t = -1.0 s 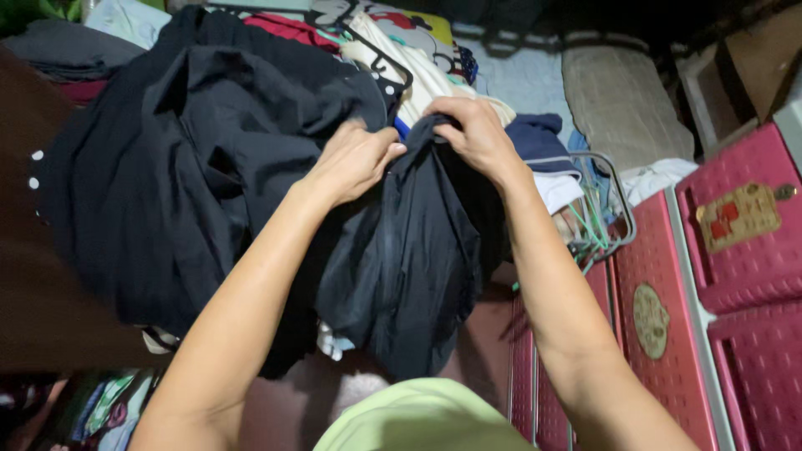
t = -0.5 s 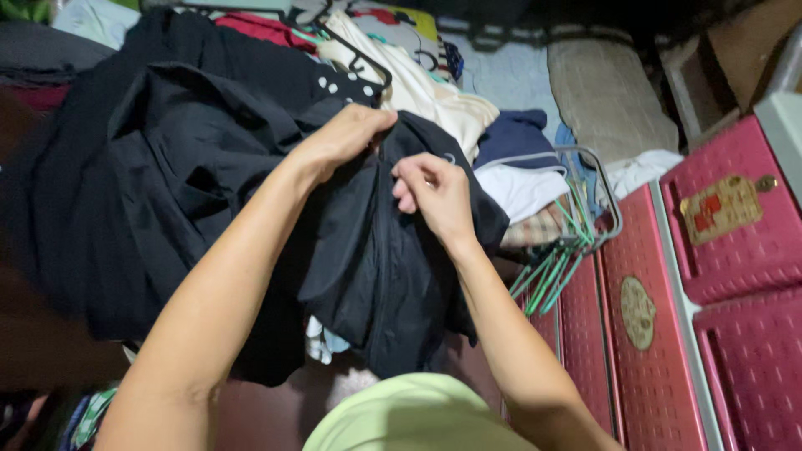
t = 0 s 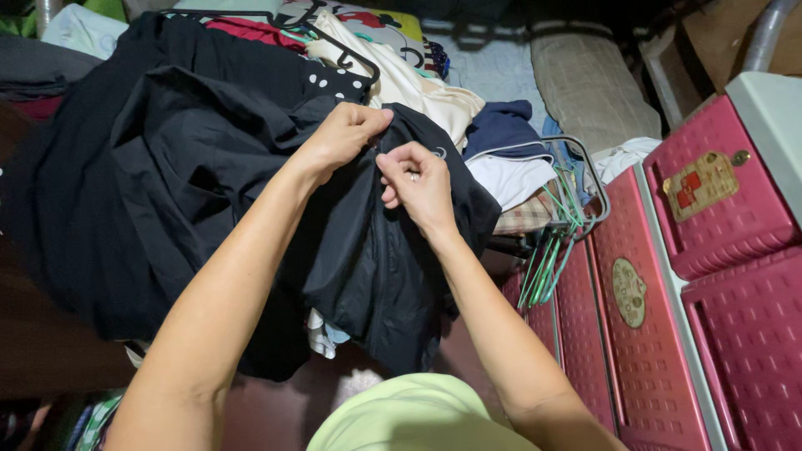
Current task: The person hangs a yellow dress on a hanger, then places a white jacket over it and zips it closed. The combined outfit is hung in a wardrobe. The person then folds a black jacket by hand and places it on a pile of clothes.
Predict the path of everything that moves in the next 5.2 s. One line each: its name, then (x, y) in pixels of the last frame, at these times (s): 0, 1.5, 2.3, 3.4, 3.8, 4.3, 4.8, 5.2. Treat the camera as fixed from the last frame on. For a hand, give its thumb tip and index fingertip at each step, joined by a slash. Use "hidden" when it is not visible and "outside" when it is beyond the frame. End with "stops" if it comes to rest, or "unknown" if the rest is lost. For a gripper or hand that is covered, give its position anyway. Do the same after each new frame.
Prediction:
black zip jacket: (345, 213) (358, 229) (354, 224) (354, 292) (320, 319) (304, 361) (281, 380) (282, 374)
black plastic hanger: (294, 28) (294, 28) (294, 28) (294, 28) (294, 28) (244, 64) outside outside
black garment with polka-dot trim: (132, 138) (132, 138) (132, 138) (132, 138) (132, 138) (132, 138) (100, 277) (51, 302)
left hand: (390, 115)/(382, 141) (410, 74)/(395, 87) (371, 83)/(360, 92) (225, 221)/(217, 212) (160, 245)/(162, 226) (192, 287)/(99, 257) (174, 244)/(82, 225) (181, 235)/(114, 219)
right hand: (380, 158)/(385, 162) (406, 139)/(409, 135) (407, 285)/(410, 279) (424, 164)/(407, 130) (318, 154)/(307, 135) (307, 59)/(316, 56) (263, 254)/(252, 239) (240, 336)/(227, 310)

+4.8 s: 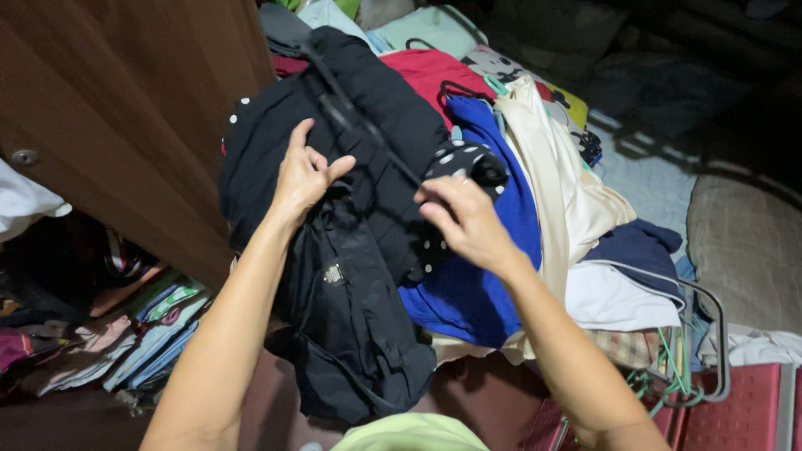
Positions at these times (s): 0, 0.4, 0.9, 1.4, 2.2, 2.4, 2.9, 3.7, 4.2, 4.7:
black zip jacket: (351, 313) (354, 309) (353, 314) (335, 307) (362, 256) (410, 241) (383, 270) (385, 280) (431, 300) (407, 267)
black plastic hanger: (355, 119) (307, 173) (441, 123) (489, 119) (493, 148) stops
black garment with polka-dot trim: (351, 150) (331, 146) stops
left hand: (353, 165)/(308, 117) (362, 161)/(327, 125) (372, 170)/(359, 175) (324, 222)/(319, 197) (368, 211)/(351, 165) (355, 226)/(360, 215) (386, 270)/(384, 196) (361, 180)/(365, 165) (402, 307)/(420, 280) (308, 158)/(325, 143)
right hand: (424, 207)/(423, 192) (376, 252)/(380, 229) (473, 160)/(465, 170) (499, 106)/(492, 109) (398, 197)/(385, 175) (472, 165)/(466, 130) (452, 195)/(447, 179) (427, 285)/(418, 233) (487, 222)/(498, 218) (570, 249)/(569, 219)

